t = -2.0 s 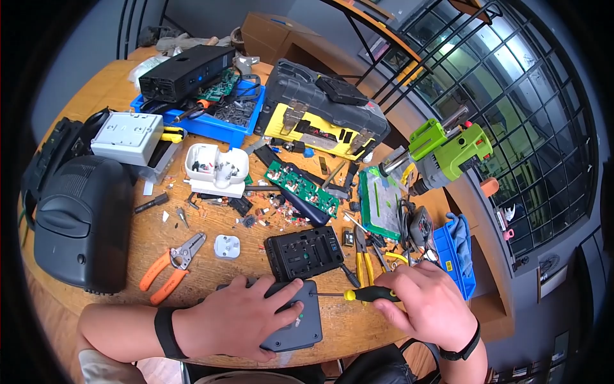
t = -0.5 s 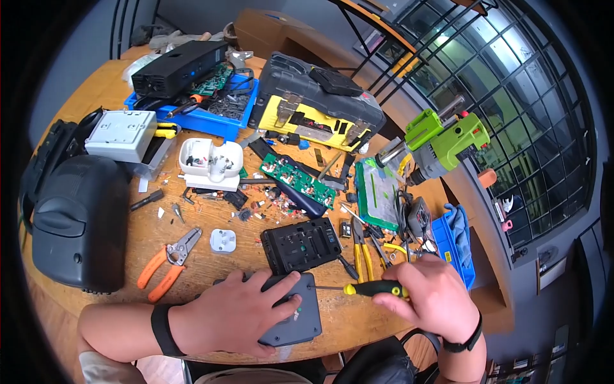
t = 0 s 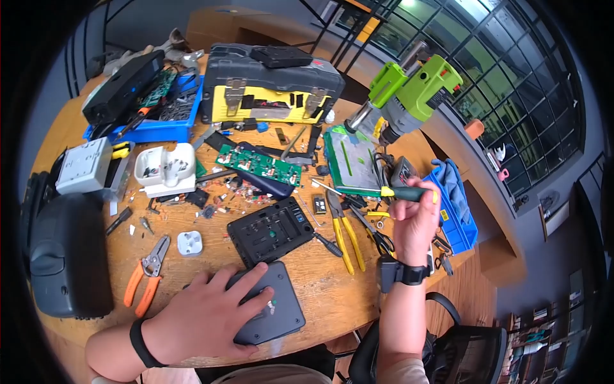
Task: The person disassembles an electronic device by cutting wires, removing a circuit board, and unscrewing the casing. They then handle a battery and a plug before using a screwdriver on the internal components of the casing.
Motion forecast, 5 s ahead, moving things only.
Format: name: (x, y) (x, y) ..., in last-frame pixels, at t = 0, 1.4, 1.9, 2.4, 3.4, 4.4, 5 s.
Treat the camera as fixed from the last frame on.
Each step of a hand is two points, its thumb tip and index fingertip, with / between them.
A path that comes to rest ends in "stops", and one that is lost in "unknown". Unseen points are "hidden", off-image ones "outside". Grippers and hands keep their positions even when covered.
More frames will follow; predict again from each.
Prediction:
yellow and black screwdriver: (398, 193) (375, 215) (365, 216) (361, 214) stops
left hand: (252, 351)/(265, 297) (247, 335)/(260, 296) (247, 345)/(268, 290) stops
right hand: (431, 193)/(422, 185) (385, 208)/(387, 202) (373, 210)/(377, 204) (367, 212)/(371, 204) (367, 211)/(373, 204) (359, 212)/(368, 206) (361, 213)/(369, 206)

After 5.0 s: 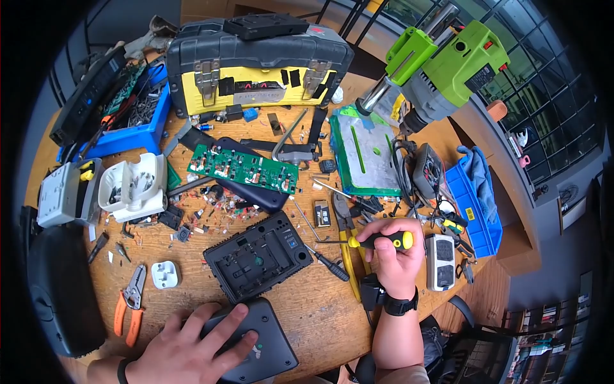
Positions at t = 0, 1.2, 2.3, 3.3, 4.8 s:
yellow and black screwdriver: (369, 241) (365, 236) (375, 233) (377, 229) (377, 227)
right hand: (373, 241)/(384, 228) (348, 229)/(363, 221) (373, 222)/(385, 219) (379, 217)/(390, 216) (381, 217)/(391, 215)

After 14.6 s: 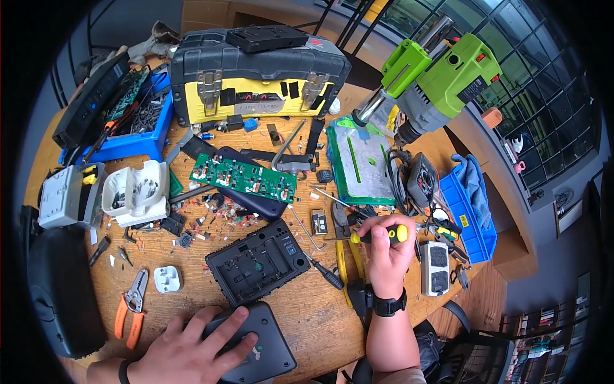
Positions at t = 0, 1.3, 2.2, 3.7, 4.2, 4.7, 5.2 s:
yellow and black screwdriver: (368, 236) (366, 234) (361, 236) (366, 243) (379, 239) (341, 243) (333, 241)
right hand: (370, 227)/(382, 224) (364, 221)/(374, 222) (354, 222)/(365, 221) (361, 233)/(373, 231) (372, 237)/(379, 231) (333, 248)/(336, 239) (330, 246)/(333, 241)

